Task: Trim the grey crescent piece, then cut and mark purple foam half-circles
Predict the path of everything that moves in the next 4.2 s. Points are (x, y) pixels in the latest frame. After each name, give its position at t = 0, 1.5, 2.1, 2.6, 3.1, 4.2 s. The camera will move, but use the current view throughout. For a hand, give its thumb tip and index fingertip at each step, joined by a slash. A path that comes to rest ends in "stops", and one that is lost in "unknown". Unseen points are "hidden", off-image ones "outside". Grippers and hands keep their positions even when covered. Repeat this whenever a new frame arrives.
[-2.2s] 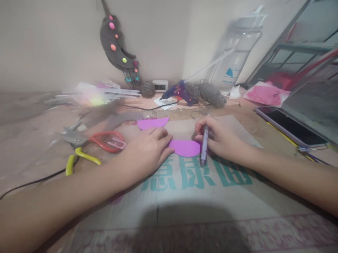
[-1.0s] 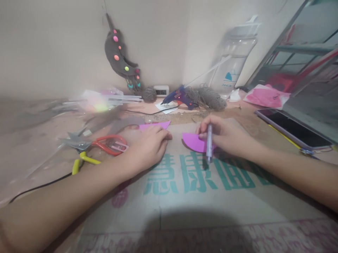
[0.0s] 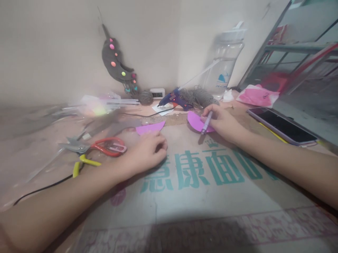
left hand: (163, 149)/(164, 151) (187, 221)/(207, 214) (180, 172)/(174, 141) (253, 231)/(247, 205) outside (178, 170)/(176, 152)

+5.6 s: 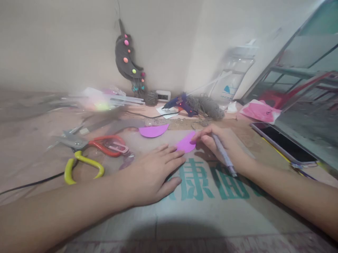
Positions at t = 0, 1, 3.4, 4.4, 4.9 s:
purple foam half-circle: (187, 143) (181, 143) (180, 145) stops
lavender pen: (223, 154) (205, 162) (205, 126) (203, 129) (202, 131)
left hand: (180, 181)/(186, 161) (172, 160)/(168, 158) unknown
right hand: (198, 136)/(198, 142) (190, 160)/(188, 151) (180, 126)/(187, 129) (178, 137)/(187, 138) (176, 137)/(185, 138)

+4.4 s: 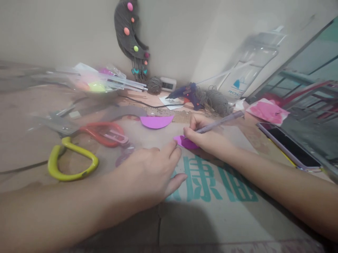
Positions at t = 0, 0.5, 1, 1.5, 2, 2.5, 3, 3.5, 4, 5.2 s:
lavender pen: (215, 124) (213, 126) (210, 128) (210, 125) (210, 125) (216, 124) (209, 124) (207, 127) (209, 125) (212, 125)

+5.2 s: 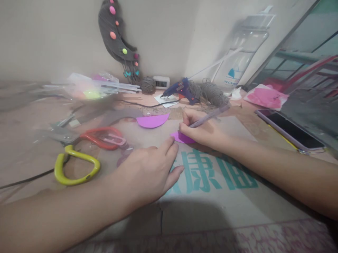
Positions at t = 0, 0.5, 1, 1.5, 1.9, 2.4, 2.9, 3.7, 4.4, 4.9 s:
lavender pen: (206, 118) (213, 115) (204, 118) (201, 120) (203, 117) (204, 119) (203, 121) (220, 110) (210, 115) (210, 116)
right hand: (182, 126)/(190, 127) (180, 121)/(190, 124) (178, 127)/(186, 128) (172, 128)/(184, 129) (176, 129)/(185, 130) (177, 129)/(185, 130) (173, 132)/(183, 132) (184, 120)/(196, 123) (179, 126)/(191, 128) (181, 125)/(192, 127)

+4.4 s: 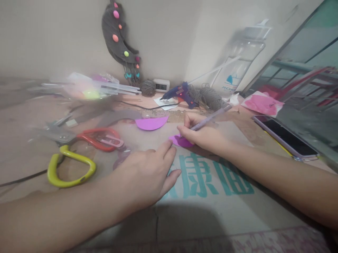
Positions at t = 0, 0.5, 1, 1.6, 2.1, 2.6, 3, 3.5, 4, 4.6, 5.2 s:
lavender pen: (209, 119) (209, 120) (209, 122) (208, 121) (206, 121) (207, 120) (207, 121) (205, 121) stops

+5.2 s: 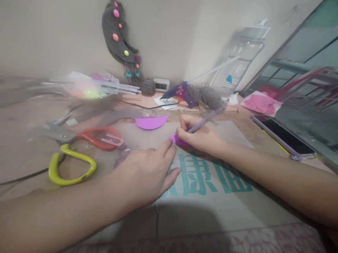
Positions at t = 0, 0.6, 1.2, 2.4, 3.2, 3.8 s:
lavender pen: (203, 121) (221, 112) (216, 120) (207, 120) (204, 122) (206, 119)
left hand: (177, 168)/(172, 149) (175, 172)/(178, 160) (181, 174)/(179, 155) (179, 172)/(177, 156) stops
right hand: (179, 130)/(187, 132) (186, 115)/(194, 123) (184, 125)/(188, 124) (181, 128)/(190, 129) (176, 130)/(187, 132) (182, 129)/(189, 130)

